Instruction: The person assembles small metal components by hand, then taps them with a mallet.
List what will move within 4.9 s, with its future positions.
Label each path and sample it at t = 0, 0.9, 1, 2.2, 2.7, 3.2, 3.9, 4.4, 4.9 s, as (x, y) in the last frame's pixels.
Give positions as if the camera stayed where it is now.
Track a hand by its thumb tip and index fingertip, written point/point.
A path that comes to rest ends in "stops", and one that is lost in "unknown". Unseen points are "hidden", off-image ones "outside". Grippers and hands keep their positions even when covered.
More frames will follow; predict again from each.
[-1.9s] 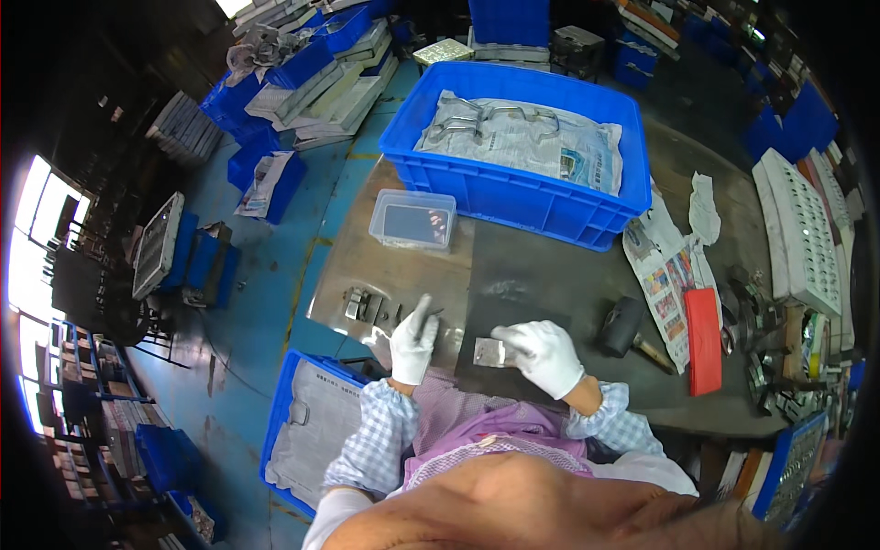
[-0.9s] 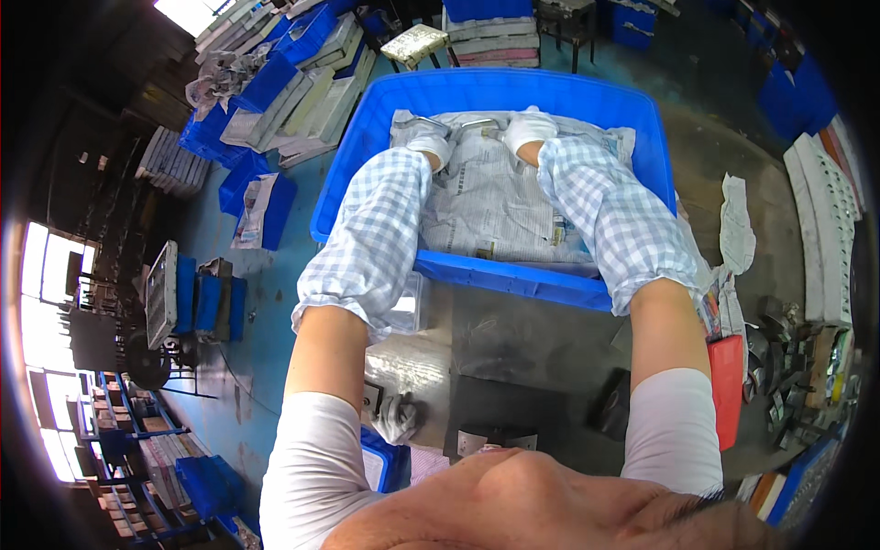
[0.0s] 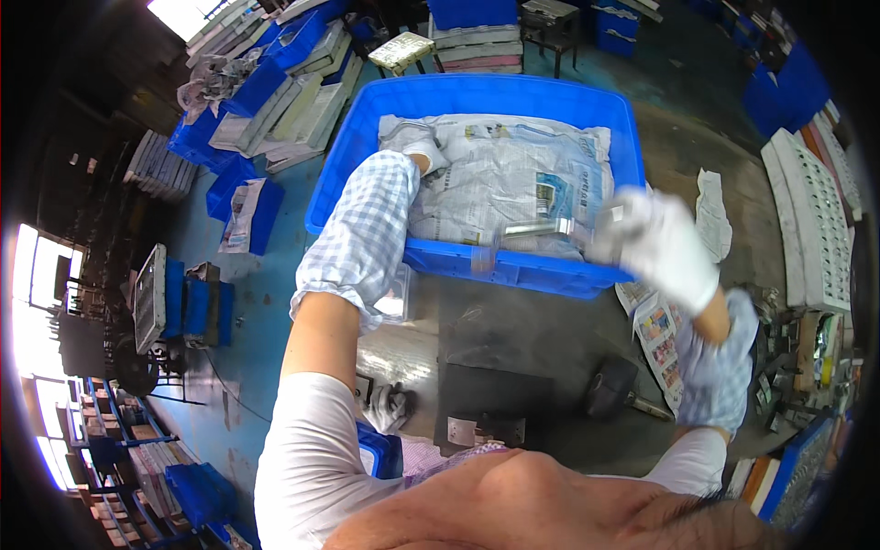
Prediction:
red rectangular case: (711, 374) (711, 374) (711, 374) (711, 374) (711, 374) (709, 370) (707, 365) (735, 456) (705, 354)
newspaper sheet: (506, 183) (535, 182) (526, 181) (474, 137) (722, 197) (726, 327) (724, 269) (715, 325) (716, 331)
bent metal handle: hidden hidden hidden hidden (429, 358) (446, 367) stops
bent metal handle: (529, 230) (505, 330) stops
bent metal handle: (584, 234) (576, 352) stops
left hand: (458, 162)/(448, 148) (455, 138)/(446, 132) (457, 136)/(449, 130) (437, 371)/(440, 367) (465, 373)/(461, 358) (638, 413)/(679, 389) (656, 296)/(645, 287) (676, 369)/(666, 353) (651, 441)/(676, 416)
right hand: (603, 248)/(598, 248) (584, 238)/(579, 224) (582, 234)/(577, 221) (547, 105)/(548, 103) (762, 284)/(764, 276) (667, 360)/(671, 355) (686, 413)/(726, 385) (718, 470)/(735, 461) (696, 397)/(726, 358)

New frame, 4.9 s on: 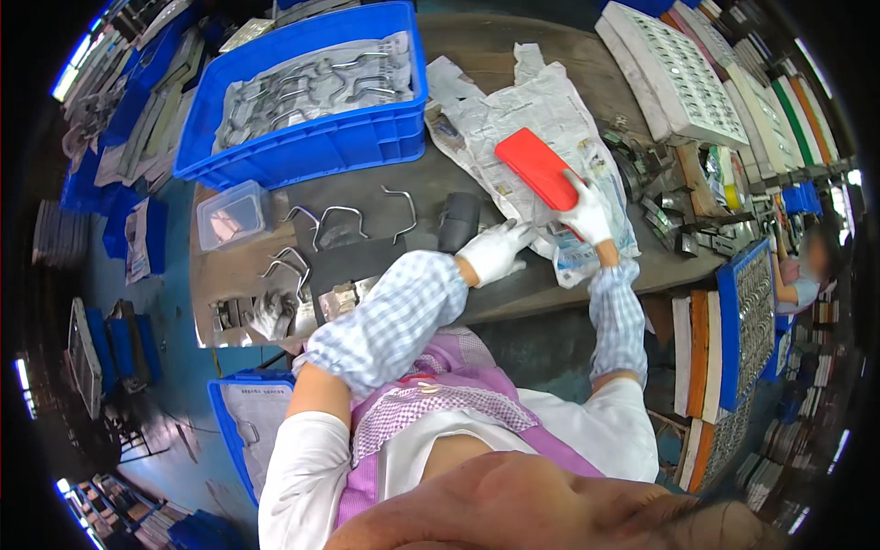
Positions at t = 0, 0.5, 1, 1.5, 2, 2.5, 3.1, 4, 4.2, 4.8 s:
black rubber mallet: (461, 220) (461, 220) (461, 223) (458, 248) (425, 244) (441, 247) (461, 252) stops
curved metal jig block: (346, 297) (346, 297) (346, 297) (346, 297) (346, 297) (346, 297) (353, 302) (351, 285) (355, 279) (342, 298)
bent metal handle: (280, 265) (280, 265) (280, 265) (269, 259) (362, 343) (352, 322) (329, 305) (319, 267) (315, 263) (307, 309)
left hand: (522, 265)/(535, 232) (411, 325)/(413, 314) (362, 324)/(358, 312) (289, 258)/(285, 260) (364, 342)/(357, 336) (366, 317)/(359, 321) (347, 317)/(322, 296) (343, 293)/(319, 285) (342, 285)/(322, 284) (332, 306)/(311, 294)
right hand: (553, 215)/(567, 170) (528, 221)/(525, 206) (479, 244)/(484, 220) (470, 270)/(479, 249) (432, 267)/(437, 262) (493, 281)/(487, 267) (373, 295)/(365, 279) (371, 287)/(375, 261) (373, 281)/(379, 254) (368, 290)/(359, 266)

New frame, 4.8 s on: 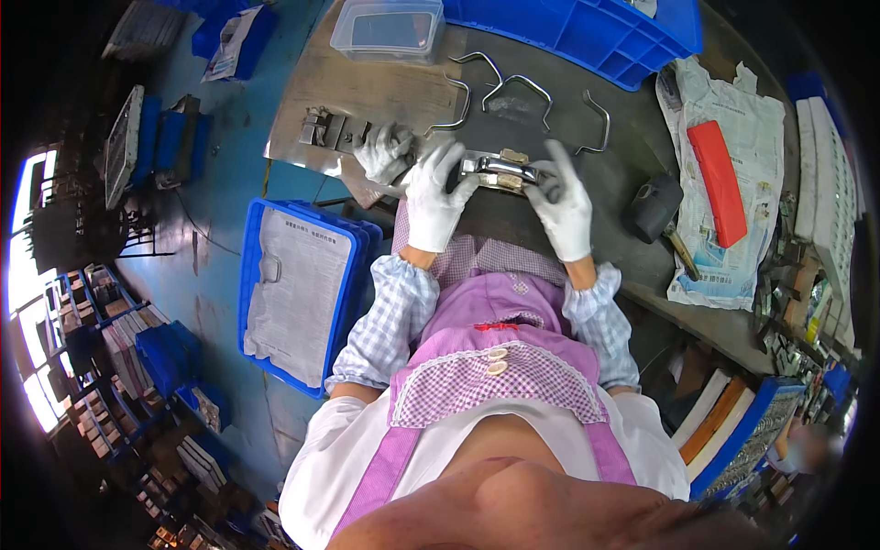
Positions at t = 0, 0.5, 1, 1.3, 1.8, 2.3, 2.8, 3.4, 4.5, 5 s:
black rubber mallet: (656, 214) (656, 209) (653, 207) (659, 207) (645, 209) (645, 287) (663, 225) stops
curved metal jig block: (500, 176) (507, 174) (507, 174) (507, 174) (507, 174) (507, 174) (507, 174) (505, 178) (516, 156) (509, 159)
bent metal handle: (500, 166) (430, 80) (420, 111) stops
bent metal handle: (463, 106) (463, 106) (470, 94) (469, 89) (464, 210) (517, 215) (523, 174) (510, 164) (518, 115) (519, 115)
left hand: (480, 177)/(463, 151) (434, 102)/(416, 100) (470, 92)/(452, 95) (488, 102)/(468, 96) (482, 203)/(460, 191) (509, 212)/(494, 212) (473, 190)/(464, 166) (488, 191)/(463, 151) (500, 158)/(468, 140) (493, 157)/(461, 143)
right hand: (533, 186)/(540, 154) (673, 227)/(689, 205) (658, 229)/(677, 209) (663, 228)/(679, 210) (639, 231)/(650, 230) (627, 263)/(625, 247) (538, 197)/(541, 178) (541, 197)/(548, 174) (530, 174)/(552, 149) (526, 176)/(548, 150)

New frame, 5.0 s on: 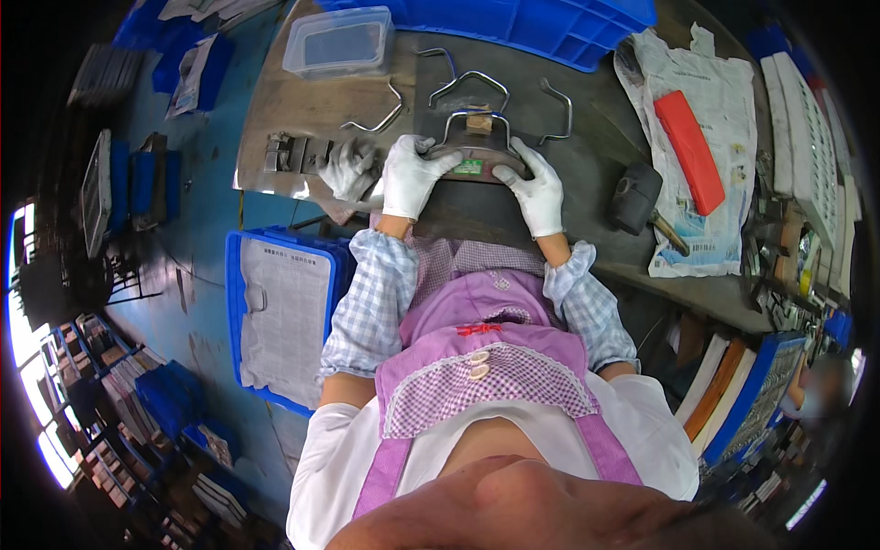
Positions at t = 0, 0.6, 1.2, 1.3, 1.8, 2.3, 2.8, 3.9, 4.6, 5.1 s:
black rubber mallet: (639, 205) (639, 205) (639, 205) (639, 205) (651, 222) (624, 179) (627, 201) (627, 201) (626, 195) (625, 189)
curved metal jig block: (474, 158) (474, 177) (472, 176) (472, 176) (472, 176) (472, 176) (472, 176) (468, 178) (475, 177) (475, 177)
bent metal handle: (477, 114) (476, 162) (480, 243) (488, 245) (555, 221) (544, 216) (481, 165) (472, 168) (442, 142) (419, 124)
bent metal handle: (447, 58) (447, 58) (447, 58) (447, 58) (447, 58) (447, 58) (447, 58) (447, 58) (447, 58) (415, 199)
left hand: (459, 158)/(425, 148) (459, 197)/(429, 159) (470, 224)/(474, 226) (479, 234)/(479, 225) (551, 218)/(554, 207) (546, 241)/(532, 243) (448, 191)/(428, 163) (458, 190)/(430, 158) (448, 81)/(423, 90) (437, 195)/(418, 185)
right hand: (494, 173)/(513, 144) (498, 200)/(514, 166) (545, 253)/(523, 239) (630, 237)/(632, 209) (626, 255)/(626, 240) (615, 226)/(621, 202) (503, 185)/(503, 163) (498, 193)/(501, 167) (622, 221)/(647, 211) (620, 211)/(634, 196)

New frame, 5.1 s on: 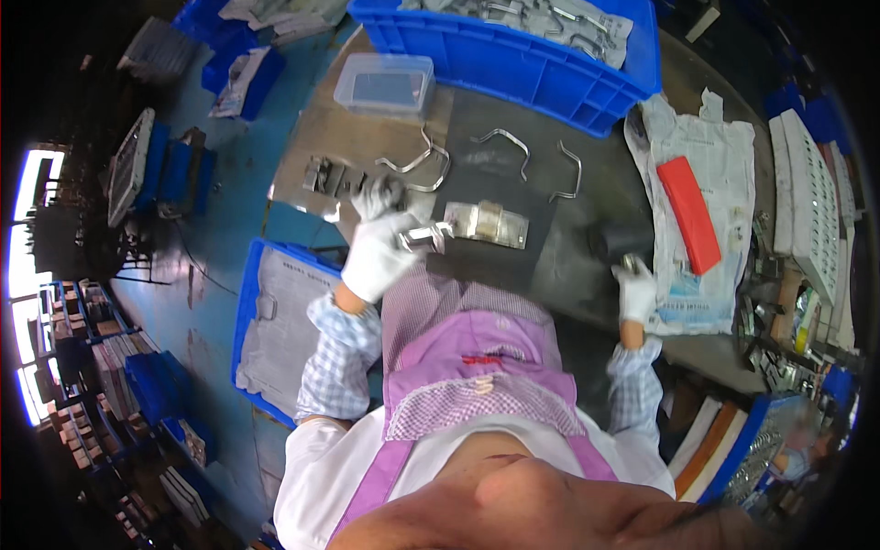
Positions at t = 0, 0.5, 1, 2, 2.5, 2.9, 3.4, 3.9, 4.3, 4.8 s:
black rubber mallet: (619, 245) (567, 303) (610, 256) (610, 256) (610, 256) (610, 256) (614, 258) (615, 258) (660, 203) (615, 248)
bent metal handle: (425, 236) (474, 258) (480, 251) (486, 183) (483, 211) (483, 218) (482, 185) (480, 154) stops
bent metal handle: (507, 136) (507, 136) (507, 136) (507, 136) (507, 136) (507, 136) (512, 142) (488, 131) (476, 255) (507, 269)
left hand: (445, 236)/(429, 226) (474, 265)/(462, 258) (446, 241)/(469, 250) (464, 218)/(442, 198) (464, 235)/(440, 202) (480, 224)/(477, 202) (495, 140)/(482, 138) (466, 149)/(455, 136) (471, 257)/(461, 255) (500, 281)/(481, 280)
right hand: (613, 265)/(628, 251) (572, 311)/(573, 302) (496, 268)/(499, 252) (499, 233)/(517, 206) (503, 246)/(513, 224) (504, 231)/(496, 208) (625, 275)/(634, 268) (618, 286)/(635, 271) (607, 258)/(601, 243) (629, 277)/(629, 260)

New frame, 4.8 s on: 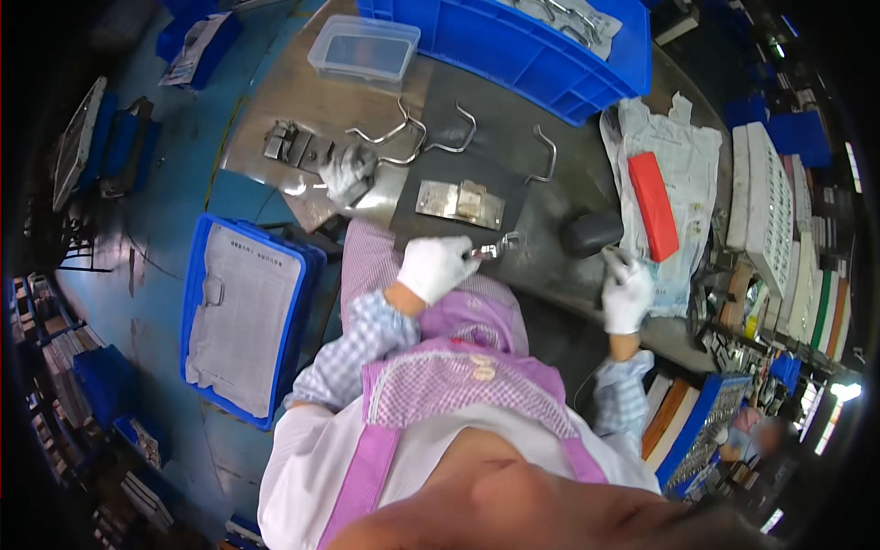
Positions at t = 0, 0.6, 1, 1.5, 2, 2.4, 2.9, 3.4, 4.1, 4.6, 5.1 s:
black rubber mallet: (593, 236) (604, 247) (604, 247) (604, 247) (604, 247) (604, 247) (599, 244) (597, 249) (571, 294) (602, 237) (602, 237)
bent metal handle: (492, 249) (466, 200) (459, 203) (473, 160) (475, 151) (460, 199) (506, 130) (504, 139) (502, 150) stops
bent metal handle: (551, 154) (551, 154) (551, 154) (551, 154) (551, 154) (551, 154) (551, 154) (561, 143) (457, 236) (480, 208) (462, 201)
left hand: (480, 261)/(460, 258) (449, 227)/(428, 182) (440, 227)/(422, 188) (450, 193)/(430, 173) (452, 189)/(423, 173) (441, 212)/(428, 174) (507, 153)/(498, 140) (552, 162)/(530, 163) (457, 247)/(445, 244) (431, 220)/(423, 197) (447, 227)/(427, 179)
right hand: (607, 266)/(609, 250) (496, 223)/(505, 200) (484, 233)/(497, 208) (482, 213)/(503, 188) (487, 206)/(503, 184) (481, 223)/(488, 197) (611, 273)/(625, 246) (596, 269)/(620, 251) (574, 287)/(575, 281) (495, 231)/(496, 212) (481, 229)/(494, 205)

